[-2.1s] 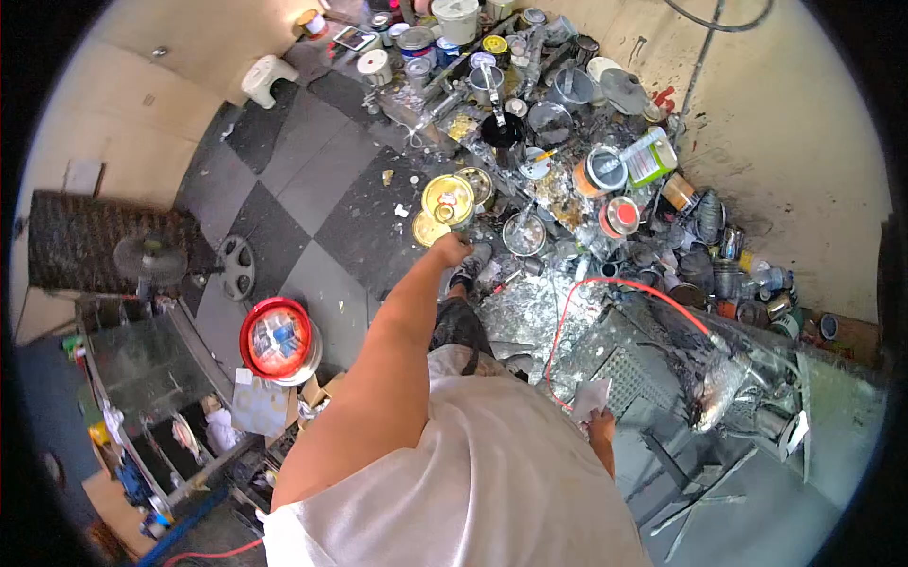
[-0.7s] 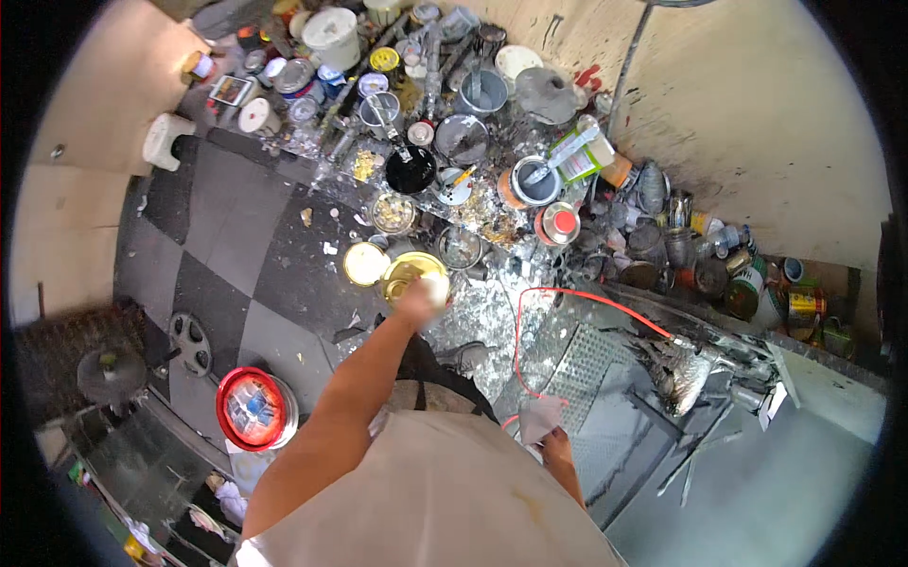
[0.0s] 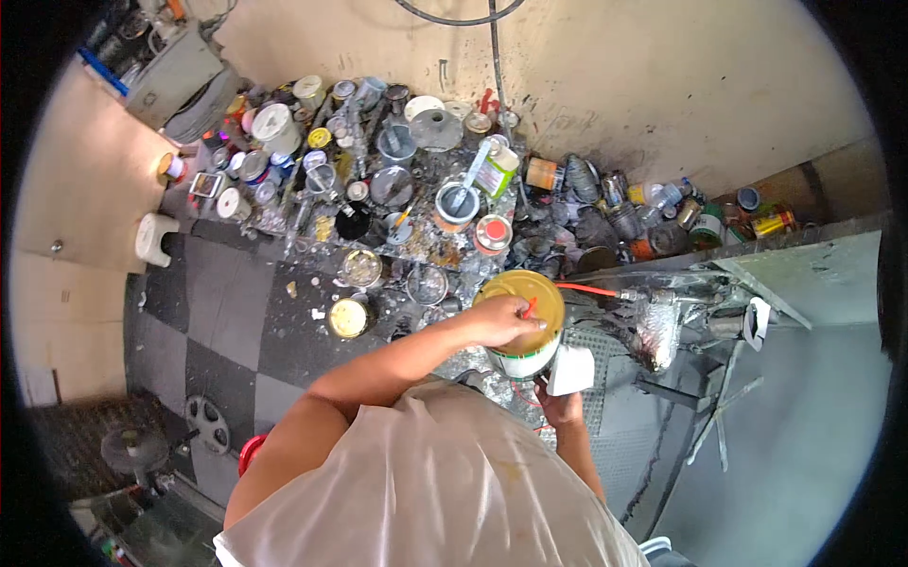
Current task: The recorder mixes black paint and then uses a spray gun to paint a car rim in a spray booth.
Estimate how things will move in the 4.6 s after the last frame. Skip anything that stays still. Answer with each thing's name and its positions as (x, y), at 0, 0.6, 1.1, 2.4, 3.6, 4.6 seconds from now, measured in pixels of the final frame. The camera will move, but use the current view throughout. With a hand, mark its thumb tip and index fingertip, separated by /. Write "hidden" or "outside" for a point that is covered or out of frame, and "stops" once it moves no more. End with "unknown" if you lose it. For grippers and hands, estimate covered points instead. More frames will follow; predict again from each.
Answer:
green and white can with gold top: (519, 320) (491, 229) (486, 213) (417, 308) (350, 291) (350, 291)
clean white paper paint strainer: (570, 370) (563, 317) (550, 281) (496, 367) (530, 346) (486, 443)
left hand: (541, 326)/(523, 328) (523, 217)/(523, 229) (505, 204)/(508, 219) (441, 339)/(436, 337) (397, 300)/(393, 293) (475, 462)/(481, 458)
right hand: (569, 369)/(554, 363) (565, 333)/(573, 325) (566, 316)/(571, 307) (507, 392)/(507, 390) (540, 357)/(545, 369) (492, 469)/(494, 474)

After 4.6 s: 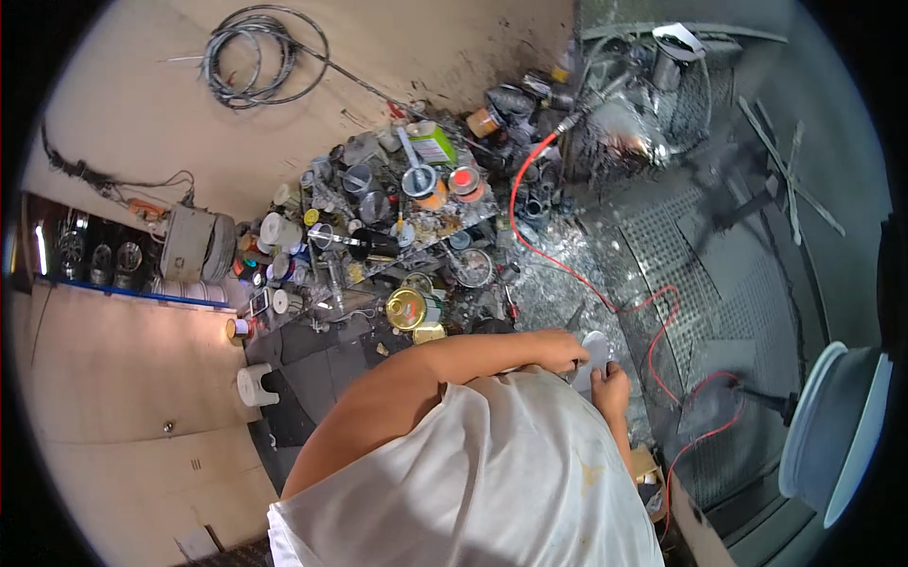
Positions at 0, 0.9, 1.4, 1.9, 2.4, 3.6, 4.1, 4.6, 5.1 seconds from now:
clean white paper paint strainer: (592, 357) (301, 203) stops
cup of black paint with stir stick: (369, 244) (369, 244) (374, 248) (347, 279) (358, 281) (364, 243) stops
left hand: (569, 368)/(576, 363) (361, 227)/(359, 226) (392, 251)/(364, 253) (364, 284)/(338, 282) (371, 291)/(347, 283) (433, 250)/(419, 253) (438, 248)/(433, 244) (412, 242)/(421, 256) (420, 243)/(425, 247)
right hand: (598, 370)/(605, 375) (577, 362)/(580, 366) (563, 342)/(567, 342) (554, 321)/(559, 323) (562, 326)/(566, 329) (558, 360)/(562, 361) (561, 381)/(566, 382) (553, 380)/(560, 381) (551, 372)/(557, 374)

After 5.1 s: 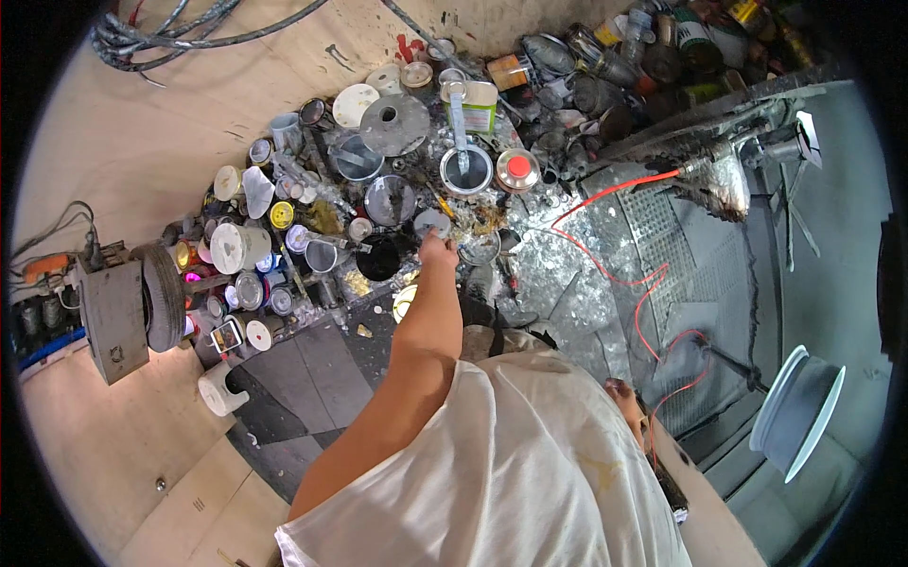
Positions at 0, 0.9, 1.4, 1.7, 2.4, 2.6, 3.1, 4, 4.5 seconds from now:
small round paint can lid: (431, 225) (463, 171) stops
left hand: (429, 228)/(432, 230) (464, 241)/(448, 221) (444, 211)/(439, 221) (444, 252)/(439, 250) (476, 293)/(479, 288) (470, 285)/(465, 282) (530, 279)/(529, 273) (551, 324)/(548, 321) (528, 316)/(511, 317)
right hand: (607, 384)/(607, 381) (597, 376)/(597, 374) (615, 361)/(614, 361) (584, 368)/(586, 365) (588, 369)/(588, 368) (585, 364)/(586, 364) (582, 376)/(578, 379) (585, 392)/(580, 394) (588, 379)/(584, 380)

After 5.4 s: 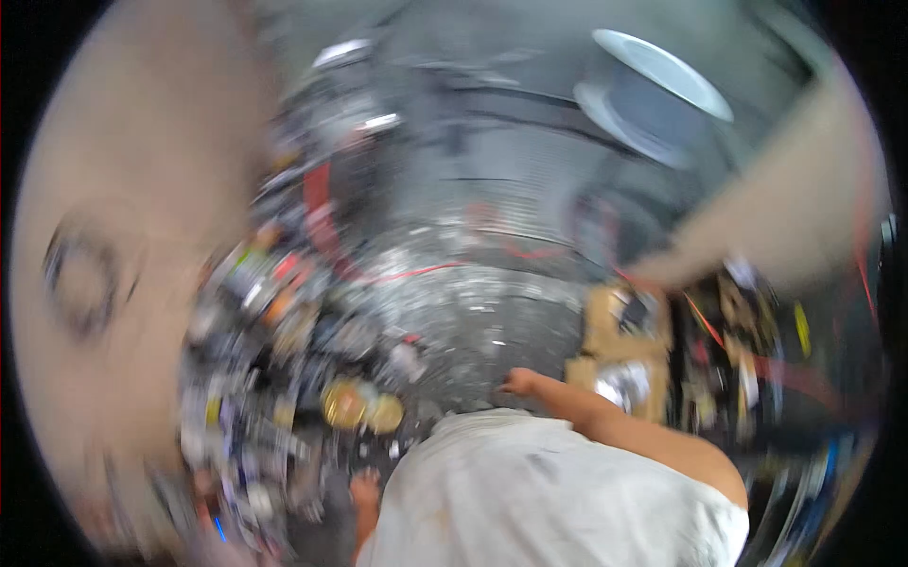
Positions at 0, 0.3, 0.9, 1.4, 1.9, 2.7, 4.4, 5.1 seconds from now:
metal spray gun with cup: (333, 94) (333, 94) (333, 94) (333, 94) (333, 94) (333, 94) (336, 86) (437, 74)
black-stained paper paint strainer: (342, 55) (342, 55) (342, 55) (342, 55) (342, 55) hidden (343, 60) (452, 43)
red air hose: (362, 279) (362, 279) (362, 279) (362, 279) (362, 279) (362, 279) (398, 256) (420, 256)
left hand: (374, 469)/(375, 474) (434, 478)/(442, 486) (417, 536)/(419, 537) (210, 563)/(211, 549) (165, 563)/(161, 542) (419, 477)/(425, 473) (329, 148)/(321, 157) (452, 137)/(440, 144)
right hand: (499, 391)/(510, 390) (501, 359)/(505, 361) (471, 399)/(468, 397) (432, 459)/(433, 453) (526, 447)/(532, 442) (509, 415)/(512, 413) (471, 215)/(474, 216) (425, 97)/(424, 91)

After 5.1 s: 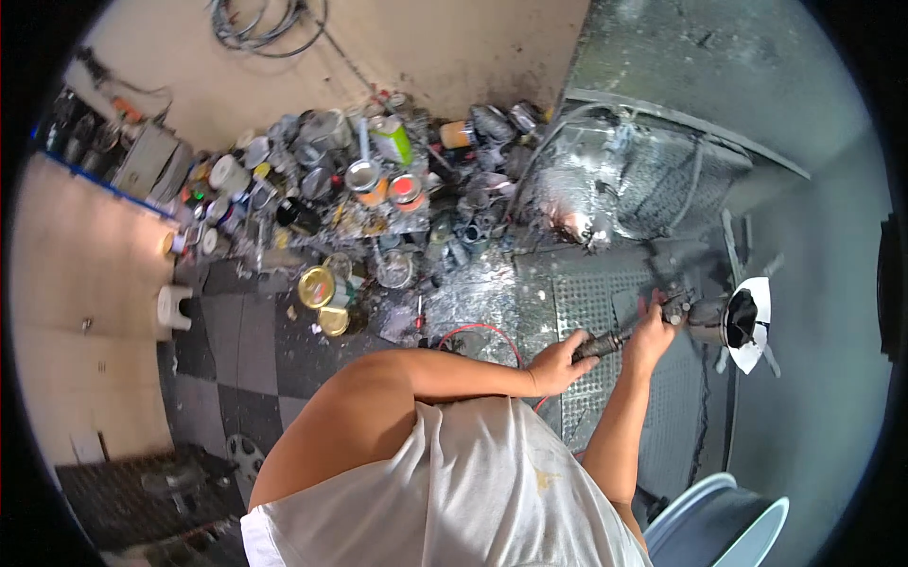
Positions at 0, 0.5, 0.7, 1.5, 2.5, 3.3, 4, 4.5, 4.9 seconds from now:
metal spray gun with cup: (690, 315) (585, 311) (526, 302) (338, 231) (448, 292) (478, 335) (470, 321) (466, 315) (478, 315)
black-stained paper paint strainer: (746, 322) (628, 257) (560, 248) (308, 180) (285, 210) stops
red air hose: (480, 327) (494, 339) (483, 330) (458, 347) (536, 389) (535, 396) (535, 392) stops
left hand: (594, 361)/(588, 342) (535, 295)/(542, 274) (491, 270)/(505, 246) (309, 216)/(311, 208) (449, 301)/(443, 309) (465, 333)/(461, 337) (458, 324)/(453, 329) (458, 322)/(453, 328) (458, 322)/(464, 320)
right hand: (655, 301)/(667, 294) (561, 323)/(566, 298) (516, 330)/(520, 291) (392, 284)/(386, 251) (442, 333)/(459, 310) (455, 360)/(475, 346) (454, 350)/(470, 334) (451, 349)/(468, 334) (462, 348)/(475, 333)

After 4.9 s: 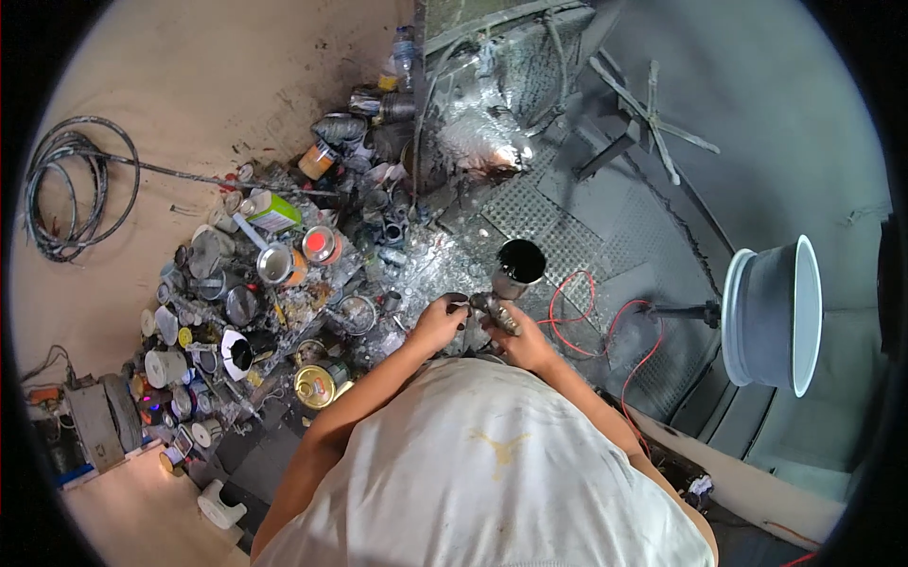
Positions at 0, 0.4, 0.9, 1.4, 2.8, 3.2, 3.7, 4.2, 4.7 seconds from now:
metal spray gun with cup: (501, 295) (633, 247) (646, 264) (666, 285) (741, 421) (792, 345) (819, 396) (768, 434) (744, 413)
red air hose: (553, 309) (565, 317) (575, 314) (604, 320) (724, 371) (783, 312) (777, 301) (759, 344) (757, 376)
left hand: (465, 312)/(465, 307) (481, 334)/(482, 326) (489, 332)/(487, 325) (518, 335)/(520, 329) (739, 383)/(741, 385) (741, 289)/(739, 292) (727, 324)/(710, 342) (719, 337)/(701, 345) (780, 330)/(788, 332)
right hand: (493, 330)/(490, 309) (604, 265)/(610, 244) (620, 284)/(618, 272) (641, 298)/(645, 279) (735, 409)/(739, 410) (789, 339)/(786, 334) (815, 380)/(812, 394) (768, 417)/(763, 429) (745, 401)/(744, 397)

